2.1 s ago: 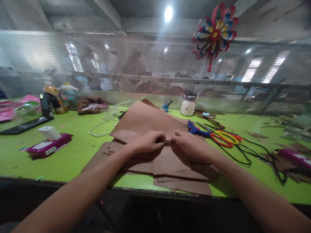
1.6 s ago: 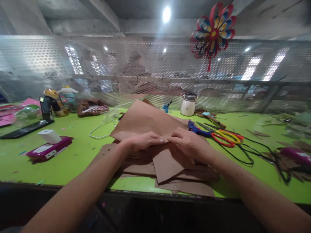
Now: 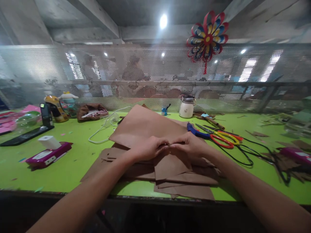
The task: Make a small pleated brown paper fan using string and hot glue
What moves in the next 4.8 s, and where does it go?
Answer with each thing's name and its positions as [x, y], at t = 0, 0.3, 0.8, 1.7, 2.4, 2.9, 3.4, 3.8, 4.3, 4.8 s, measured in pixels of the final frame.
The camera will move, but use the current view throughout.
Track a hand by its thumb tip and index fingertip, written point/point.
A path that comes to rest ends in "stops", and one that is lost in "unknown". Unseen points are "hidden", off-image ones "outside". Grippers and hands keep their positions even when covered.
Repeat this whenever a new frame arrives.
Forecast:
small pleated brown paper: [171, 161] [172, 157] [175, 161] [172, 157] [177, 159] [168, 157] [170, 160] [171, 162] [172, 161] [173, 159]
left hand: [169, 148]/[170, 149] [166, 146]/[163, 148] [168, 148]/[166, 151] [163, 143]/[159, 149] [167, 152]/[172, 157] [157, 127]/[159, 126] [168, 149]/[167, 147] [167, 150]/[166, 151] [167, 151]/[166, 152] [162, 152]/[167, 154]
right hand: [172, 148]/[169, 151] [175, 145]/[174, 149] [174, 150]/[171, 153] [181, 141]/[179, 145] [176, 155]/[169, 150] [171, 146]/[169, 148] [169, 149]/[170, 152] [170, 150]/[170, 152] [173, 152]/[172, 154] [182, 154]/[179, 155]

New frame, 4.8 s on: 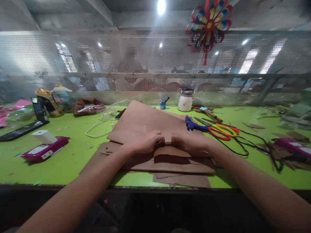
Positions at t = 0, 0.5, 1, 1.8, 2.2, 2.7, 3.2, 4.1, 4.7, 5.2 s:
small pleated brown paper: [171, 151] [169, 154] [166, 156] [166, 154] [165, 151] [168, 151] [170, 148] [169, 147] [168, 145] [174, 142]
left hand: [160, 144]/[164, 147] [167, 148]/[167, 147] [163, 136]/[162, 143] [166, 137]/[168, 142] [166, 138]/[168, 142] [167, 139]/[167, 142] [167, 139]/[168, 139] [164, 139]/[162, 141] [162, 133]/[157, 138] [161, 129]/[158, 135]
right hand: [180, 146]/[176, 147] [177, 146]/[174, 147] [175, 142]/[173, 144] [171, 135]/[171, 140] [174, 135]/[168, 134] [169, 134]/[171, 139] [171, 132]/[172, 135] [172, 137]/[171, 142] [178, 130]/[180, 137] [180, 135]/[170, 121]

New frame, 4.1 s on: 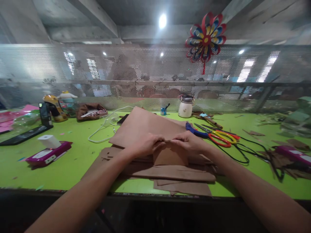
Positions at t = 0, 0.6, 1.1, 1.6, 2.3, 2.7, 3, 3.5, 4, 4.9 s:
small pleated brown paper: [170, 153] [169, 151] [175, 148] [165, 142] [169, 157] [168, 159] [168, 159] [167, 157] [167, 158] [159, 154]
left hand: [165, 145]/[163, 147] [163, 139]/[159, 144] [162, 135]/[160, 141] [166, 141]/[168, 143] [168, 148]/[167, 150] [166, 149]/[166, 150] [164, 151]/[164, 151] [159, 152]/[162, 154] [159, 154]/[164, 154] [161, 141]/[157, 148]
right hand: [173, 143]/[171, 148] [178, 137]/[181, 143] [181, 141]/[171, 127] [177, 142]/[173, 142] [171, 150]/[171, 153] [172, 150]/[171, 153] [173, 150]/[173, 153] [178, 153]/[178, 154] [177, 151]/[173, 152] [171, 145]/[172, 146]

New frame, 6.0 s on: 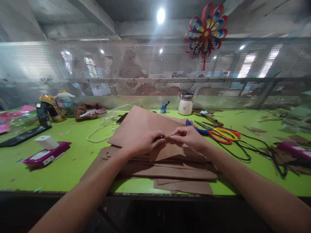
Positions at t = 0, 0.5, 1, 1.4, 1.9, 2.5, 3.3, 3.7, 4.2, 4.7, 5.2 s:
small pleated brown paper: [167, 149] [169, 150] [172, 148] [171, 147] [179, 161] [176, 150] [172, 158] [169, 154] stops
left hand: [165, 141]/[166, 141] [165, 143]/[163, 146] [163, 142]/[163, 143] [164, 139]/[162, 144] [170, 154]/[172, 158] [168, 155]/[173, 165] [171, 148]/[170, 147] [165, 147]/[163, 148] [163, 147]/[163, 150] [162, 151]/[163, 152] [166, 152]/[165, 151]
right hand: [171, 139]/[171, 141] [172, 143]/[168, 144] [175, 136]/[173, 139] [182, 130]/[175, 133] [183, 155]/[172, 149] [178, 156]/[171, 147] [167, 148]/[166, 151] [171, 148]/[169, 149] [173, 147]/[171, 150] [179, 150]/[178, 151] [175, 151]/[176, 153]

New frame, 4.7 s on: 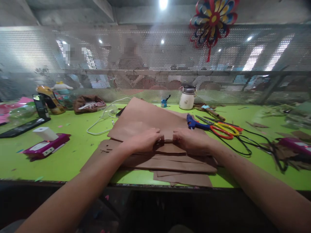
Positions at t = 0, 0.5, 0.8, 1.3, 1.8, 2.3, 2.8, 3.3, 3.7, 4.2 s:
small pleated brown paper: [169, 146] [168, 148] [164, 147] [161, 147] [163, 144] [166, 144] [169, 137] [171, 137] stops
left hand: [162, 144]/[162, 145] [165, 146]/[165, 144] [161, 145]/[160, 145] [163, 136]/[156, 144] [165, 136]/[160, 141] [167, 138]/[168, 139] [164, 136]/[165, 137] [167, 136]/[167, 134] [164, 133]/[163, 133] [166, 133]/[163, 136]
right hand: [179, 143]/[178, 145] [175, 145]/[176, 146] [175, 147]/[173, 146] [176, 136]/[175, 139] [176, 133]/[170, 131] [171, 133]/[171, 138] [173, 134]/[170, 132] [172, 133]/[169, 133] [173, 130]/[172, 130] [177, 127]/[174, 129]

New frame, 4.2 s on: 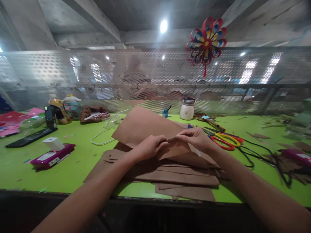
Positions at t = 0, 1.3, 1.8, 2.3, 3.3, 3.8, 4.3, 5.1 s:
small pleated brown paper: [174, 146] [171, 147] [172, 153] [170, 157] [170, 155] [170, 155] [170, 156] [163, 157]
left hand: [168, 144]/[166, 147] [167, 150]/[170, 160] [162, 129]/[165, 132] [168, 151]/[166, 151] [164, 150]/[168, 153] [163, 152]/[168, 155] [164, 151]/[170, 154] [166, 144]/[158, 152]
right hand: [178, 138]/[176, 140] [175, 153]/[172, 153] [172, 148]/[172, 153] [171, 152]/[170, 153] [174, 153]/[176, 156] [178, 154]/[175, 156] [180, 155]/[178, 156] [176, 154]/[173, 151]

